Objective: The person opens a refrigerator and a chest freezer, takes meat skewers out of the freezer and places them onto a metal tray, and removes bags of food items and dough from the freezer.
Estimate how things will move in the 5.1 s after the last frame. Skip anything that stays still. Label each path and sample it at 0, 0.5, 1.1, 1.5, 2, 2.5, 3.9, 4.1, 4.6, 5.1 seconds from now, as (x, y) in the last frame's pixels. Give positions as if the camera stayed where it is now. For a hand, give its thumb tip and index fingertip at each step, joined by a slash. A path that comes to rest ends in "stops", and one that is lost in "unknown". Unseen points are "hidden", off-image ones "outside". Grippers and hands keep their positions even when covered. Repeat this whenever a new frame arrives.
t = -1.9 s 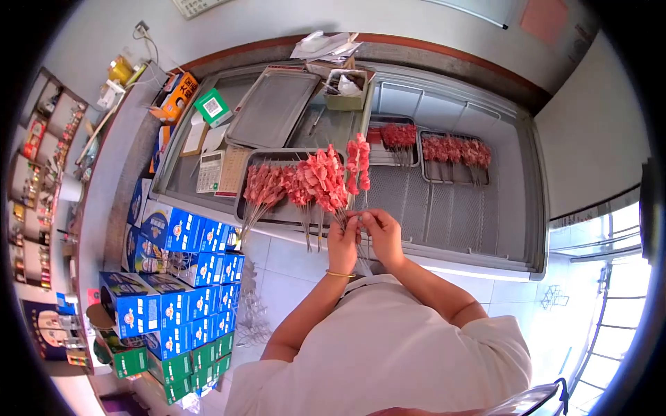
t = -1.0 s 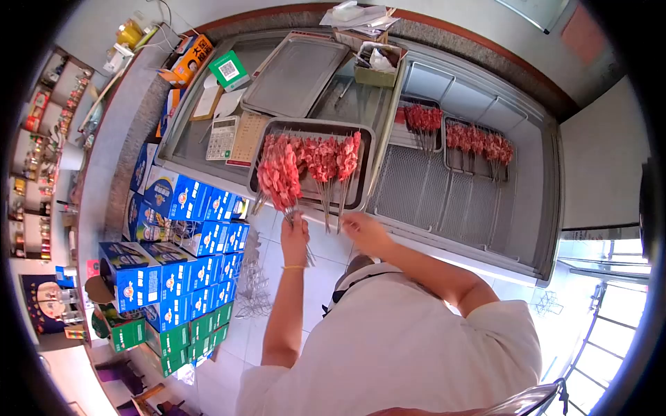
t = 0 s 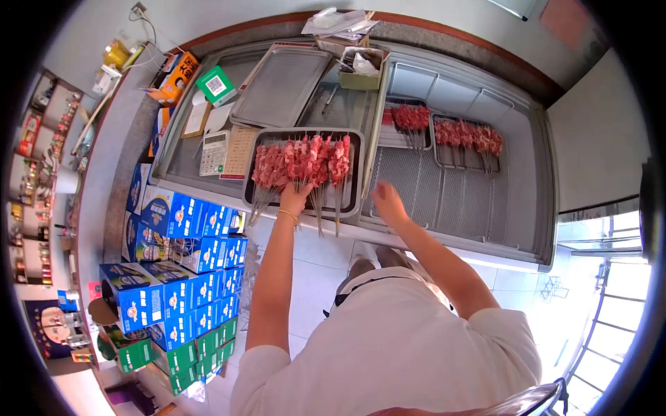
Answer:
large bunch of raw meat skewers: (308, 161) (306, 161) (312, 163) (372, 174) (471, 198) (509, 209) stops
deep metal skewer tray: (304, 172) (306, 171) (320, 173) (384, 185) (478, 210) (509, 221) (499, 216) stops
sliding glass freezer lid: (279, 125) (278, 127) (287, 121) (342, 124) (418, 142) (451, 165) (429, 146) stops
white paper slip: (219, 118) (219, 118) (219, 118) (219, 118) (219, 118) (219, 118) (219, 118) (219, 118) (219, 118) (382, 133)
left hand: (312, 186)/(302, 187) (312, 186)/(303, 182) (317, 190)/(306, 184) (379, 203)/(366, 199) (481, 231)/(472, 225) (515, 243)/(512, 241) (418, 278)/(417, 271) (395, 288)/(394, 282) (348, 277)/(348, 270) (289, 263)/(290, 257)
right hand: (374, 193)/(379, 184) (365, 172)/(374, 169) (373, 176)/(384, 173) (428, 189)/(435, 184) (510, 213)/(514, 206) (542, 225)/(556, 228) (510, 258)/(512, 252) (490, 254)/(491, 248) (430, 169)/(432, 169) (403, 133)/(412, 128)

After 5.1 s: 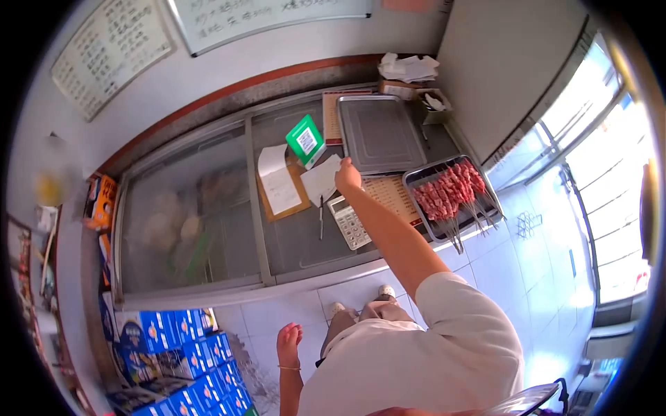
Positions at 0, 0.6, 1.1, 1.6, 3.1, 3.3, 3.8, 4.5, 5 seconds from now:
white paper slip: (322, 179) (353, 212) (378, 197) (421, 71) (413, 68) stops
flat empty metal tray: (380, 134) (380, 134) (380, 134) (380, 134) (380, 134) (379, 134) (369, 123) (310, 141) (213, 212)
left hand: (295, 329)/(293, 324) (315, 236)/(303, 219) (360, 189)/(360, 188) (343, 212)/(345, 212) (354, 163)/(346, 161) (351, 161)/(342, 161) (346, 151)/(335, 147) (291, 197)/(278, 200) (194, 265)/(192, 260)
right hand: (340, 170)/(345, 163) (371, 188)/(367, 176) (388, 184)/(387, 182) (429, 67)/(435, 67) (413, 144)/(421, 146) (414, 143)/(420, 146) (409, 137)/(412, 138) (372, 134)/(373, 130) (267, 196)/(271, 191)

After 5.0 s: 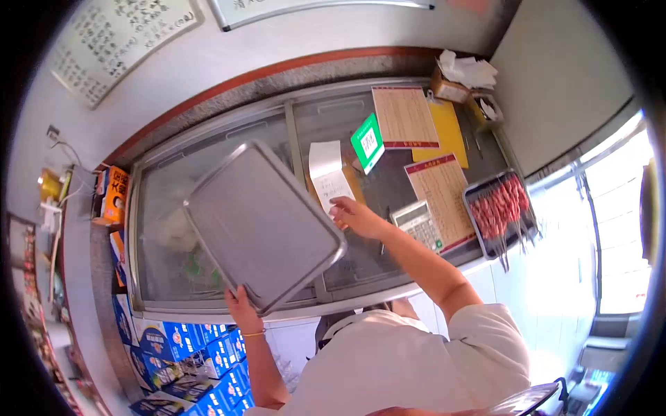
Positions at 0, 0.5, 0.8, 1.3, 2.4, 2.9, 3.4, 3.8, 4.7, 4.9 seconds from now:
sliding glass freezer lid: (193, 198) (193, 198) (193, 198) (193, 198) (193, 198) (162, 231) (169, 226) (224, 206) (268, 198) (268, 198)
flat empty metal tray: (264, 227) (248, 234) (272, 175) (301, 130) (325, 128) stops
clipboard with order pad: (333, 185) (332, 192) (336, 208) (333, 235) stops
left hand: (242, 288)/(236, 280) (226, 291)/(223, 286) (240, 226)/(237, 221) (260, 157)/(259, 154) (142, 270)/(137, 272) (135, 262)/(129, 266) (135, 259)/(130, 265) (173, 264)/(165, 259) (148, 233)/(151, 234) (155, 232)/(155, 234)
right hand: (337, 212)/(337, 204) (328, 219)/(349, 187) (325, 235)/(346, 203) (335, 264)/(356, 230) (246, 274)/(238, 263) (223, 287)/(222, 279) (197, 276)/(196, 270) (180, 267)/(180, 263) (180, 226)/(175, 220) (180, 226)/(175, 219)

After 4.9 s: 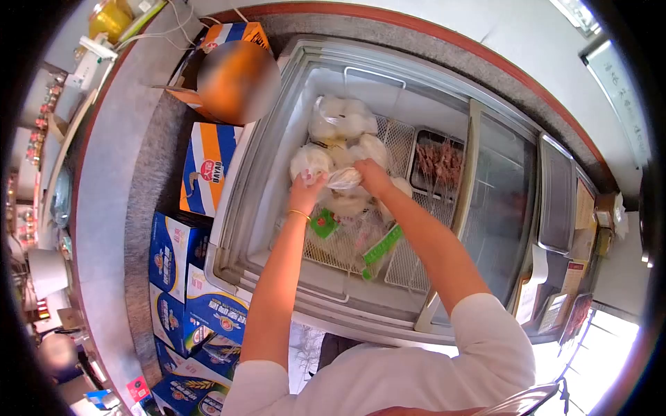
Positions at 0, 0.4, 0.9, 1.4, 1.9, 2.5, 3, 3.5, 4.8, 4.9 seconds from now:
clear plastic bag of flatbreads: (335, 175) (346, 170) (347, 169) (350, 172) (297, 269) (153, 307) (151, 288) stops
wrapped round flatbread: (399, 191) (393, 192) (387, 196) (386, 235) (413, 253) (235, 284) (211, 303) stops
green and clear food packet: (354, 237) (354, 237) (354, 237) (354, 237) (354, 237) (354, 237) (354, 237) (354, 237) (374, 222) (377, 223)
left hand: (321, 174)/(308, 171) (340, 180)/(331, 178) (323, 172)/(316, 176) (339, 162)/(341, 162) (177, 294)/(198, 267) (92, 309)/(97, 304) (122, 322)/(122, 315) (227, 295)/(211, 280) (322, 241)/(318, 239) (323, 239)/(322, 240)
right hand: (361, 181)/(355, 166) (387, 194)/(406, 177) (388, 195)/(406, 200) (394, 238)/(399, 233) (417, 265)/(421, 255) (228, 298)/(237, 282) (223, 314)/(227, 298) (345, 264)/(345, 249) (369, 259)/(365, 262) (377, 262)/(373, 264)

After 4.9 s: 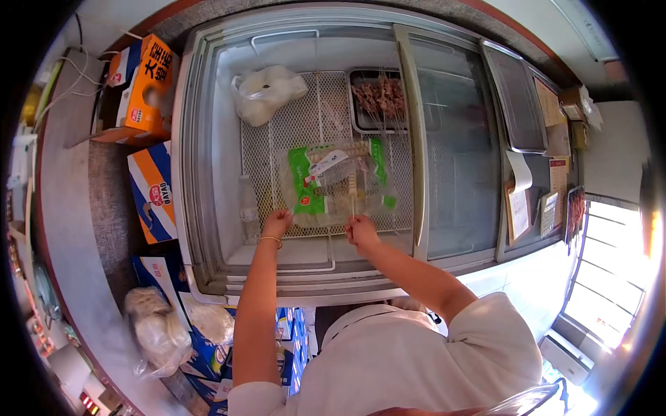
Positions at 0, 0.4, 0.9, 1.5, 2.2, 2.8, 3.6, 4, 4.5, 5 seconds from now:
sliding glass freezer lid: (454, 146) (454, 146) (454, 146) (454, 146) (454, 146) (454, 146) (453, 134) (419, 142) (324, 164) (300, 167)
green and clear food packet: (336, 179) (342, 180) (332, 183) (331, 186) (336, 168) (337, 190) (316, 205) stops
plastic bag of white buns: (268, 94) (268, 94) (268, 94) (268, 94) (268, 94) (268, 94) (269, 87) (249, 97) hidden hidden
left hand: (290, 214)/(290, 215) (300, 221)/(300, 224) (296, 232)/(294, 231) (299, 234)/(296, 234) (293, 167)/(294, 165) (325, 186)/(317, 171) (278, 119)/(275, 105) (308, 175)/(303, 160) (227, 332)/(215, 329) (215, 325)/(210, 327)
right hand: (350, 218)/(347, 221) (342, 184)/(341, 183) (338, 177)/(337, 172) (326, 166)/(324, 164) (341, 196)/(343, 176) (342, 207)/(348, 194) (417, 171)/(420, 143) (344, 175)/(342, 146) (196, 191)/(200, 166) (174, 208)/(179, 177)

